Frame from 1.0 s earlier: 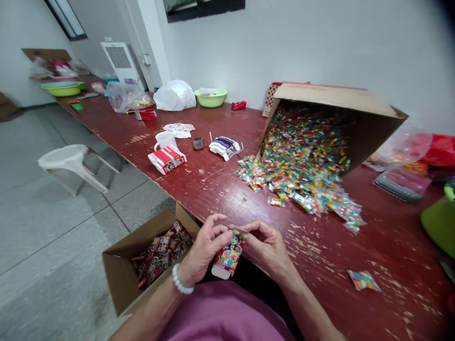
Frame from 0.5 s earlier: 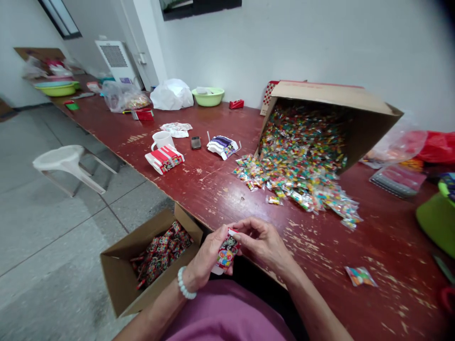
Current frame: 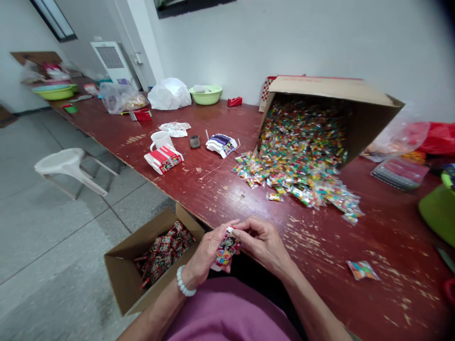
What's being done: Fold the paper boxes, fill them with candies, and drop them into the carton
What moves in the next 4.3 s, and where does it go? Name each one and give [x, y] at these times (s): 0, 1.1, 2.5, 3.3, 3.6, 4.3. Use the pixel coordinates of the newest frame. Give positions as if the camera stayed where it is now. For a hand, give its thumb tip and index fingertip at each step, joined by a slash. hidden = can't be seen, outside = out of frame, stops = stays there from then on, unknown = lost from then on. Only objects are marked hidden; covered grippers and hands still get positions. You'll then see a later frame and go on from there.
small red printed candy box: [225, 250] [221, 225] [232, 242] [225, 243] [231, 245] [241, 262]
left hand: [228, 227]/[239, 223] [228, 217]/[229, 213] [242, 253]/[243, 231] [227, 221]/[237, 228] [235, 223]/[242, 227] [246, 225]/[260, 228]
right hand: [233, 232]/[233, 237] [260, 200]/[257, 193] [238, 221]/[234, 210] [237, 233]/[235, 236] [241, 234]/[246, 219] [255, 248]/[252, 251]

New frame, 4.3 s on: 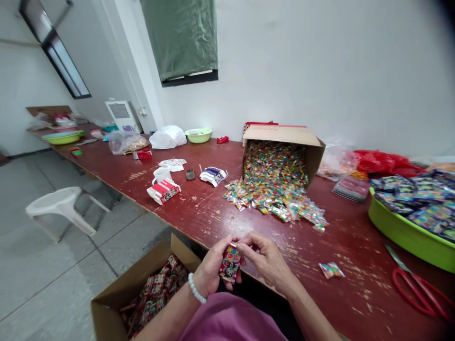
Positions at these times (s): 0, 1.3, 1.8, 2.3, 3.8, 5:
small red printed candy box: [230, 262] [227, 240] [221, 234] [198, 245] hidden hidden
stack of flat red paper boxes: [164, 191] [164, 191] [164, 191] [164, 191] [178, 191] [225, 209]
white paper band: [164, 188] [164, 188] [164, 188] [164, 188] [178, 188] [226, 203]
left hand: [232, 234]/[245, 238] [229, 222]/[239, 231] [218, 209]/[227, 214] [193, 221]/[200, 224] [182, 200]/[171, 188] [220, 207]/[217, 207]
right hand: [238, 247]/[237, 251] [234, 228]/[230, 233] [224, 243]/[223, 219] [206, 245]/[200, 229] [216, 228]/[213, 223] unknown

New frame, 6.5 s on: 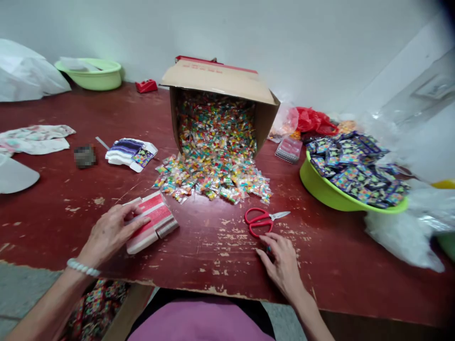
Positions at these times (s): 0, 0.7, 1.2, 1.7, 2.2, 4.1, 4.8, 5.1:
stack of flat red paper boxes: [149, 223] [151, 224] [159, 230] [163, 233] [160, 236] [164, 235] [168, 233] [161, 237]
red-handled scissors: [264, 220] [249, 238] [259, 252] [230, 260] [182, 271] hidden hidden hidden
clear packet of colourful candies: [269, 252] [314, 239] stops
white paper band: [151, 210] [154, 212] [164, 218] [167, 221] [164, 224] [184, 220] stops
left hand: [147, 216]/[141, 215] [147, 213]/[143, 217] [154, 224]/[158, 220] [155, 225]/[157, 226] [146, 233]/[157, 226] [145, 224]/[150, 219] [158, 206]/[168, 209] [152, 207]/[161, 213]
right hand: [266, 247]/[265, 237] [241, 243]/[241, 246] [267, 264]/[264, 249] [235, 267]/[232, 251] [188, 263]/[177, 263] unknown

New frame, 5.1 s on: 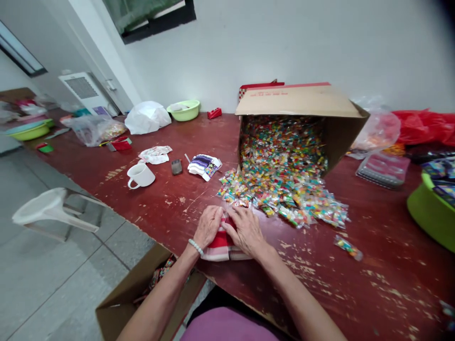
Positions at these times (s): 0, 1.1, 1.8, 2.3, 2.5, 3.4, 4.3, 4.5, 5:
stack of flat red paper boxes: [225, 238] [241, 239] [243, 239] stops
stack of flat red paper boxes: hidden [211, 237] [215, 248] [215, 253] [214, 250] [198, 213] [198, 209] stops
white paper band: [246, 228] [246, 228] [225, 240] [226, 243] [227, 243] [235, 233] [235, 235] [235, 234] [232, 231]
left hand: [220, 209]/[225, 216] [212, 223]/[212, 208] [208, 237]/[214, 224] [207, 243]/[215, 228] [204, 240]/[211, 227] [181, 217]/[174, 213] [191, 216]/[180, 212] [193, 216]/[183, 211] [199, 220]/[186, 206]
right hand: [224, 225]/[225, 210] [239, 230]/[250, 208] [239, 230]/[253, 210] [242, 232]/[254, 214] stops

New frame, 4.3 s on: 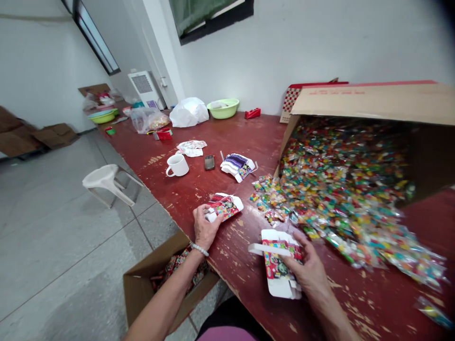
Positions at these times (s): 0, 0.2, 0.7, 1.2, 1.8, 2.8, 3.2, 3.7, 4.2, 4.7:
stack of flat red paper boxes: [282, 262] [282, 263] [280, 260] [280, 260] [276, 254] [283, 280] [295, 294] [340, 334] outside outside
stack of flat red paper boxes: [224, 207] [224, 207] [227, 208] [227, 212] [212, 196] stops
white paper band: [270, 249] [270, 248] [268, 245] [267, 243] [266, 240] [319, 263] hidden hidden hidden hidden
left hand: [221, 214]/[210, 208] [223, 215]/[214, 208] [228, 220]/[217, 203] [238, 238]/[242, 219] [229, 217]/[229, 201] [287, 290]/[291, 271] [307, 311]/[306, 295] unknown
right hand: [281, 252]/[292, 234] [281, 251]/[292, 234] [279, 248]/[291, 233] [278, 248]/[291, 234] [278, 245]/[291, 232] [322, 258]/[317, 243] outside unknown

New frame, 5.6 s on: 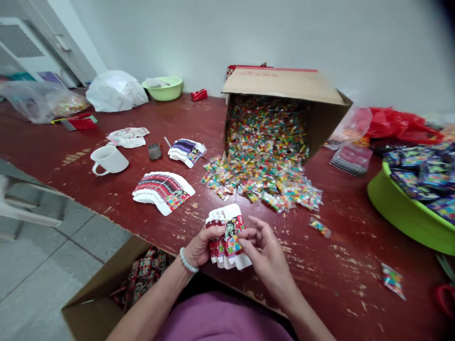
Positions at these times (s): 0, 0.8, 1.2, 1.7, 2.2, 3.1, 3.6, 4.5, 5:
stack of flat red paper boxes: [227, 237] [202, 221] [196, 213] [201, 217] [198, 210] [198, 212] [197, 213] [194, 217] [194, 217]
small red printed candy box: hidden hidden hidden hidden hidden [213, 216] [214, 220] [216, 262] [225, 240]
left hand: [227, 230]/[236, 224] [205, 211]/[199, 201] [197, 206]/[193, 188] [211, 240]/[207, 217] [205, 229]/[203, 209] [204, 229]/[200, 209] [202, 230]/[197, 209] [221, 278]/[235, 276] [228, 245]/[229, 234]
right hand: [240, 240]/[248, 218] [209, 220]/[208, 212] [206, 226]/[214, 204] [218, 225]/[224, 203] [216, 218]/[219, 195] [220, 212]/[224, 205] [223, 208]/[222, 205] [226, 238]/[221, 216] [227, 236]/[224, 227]

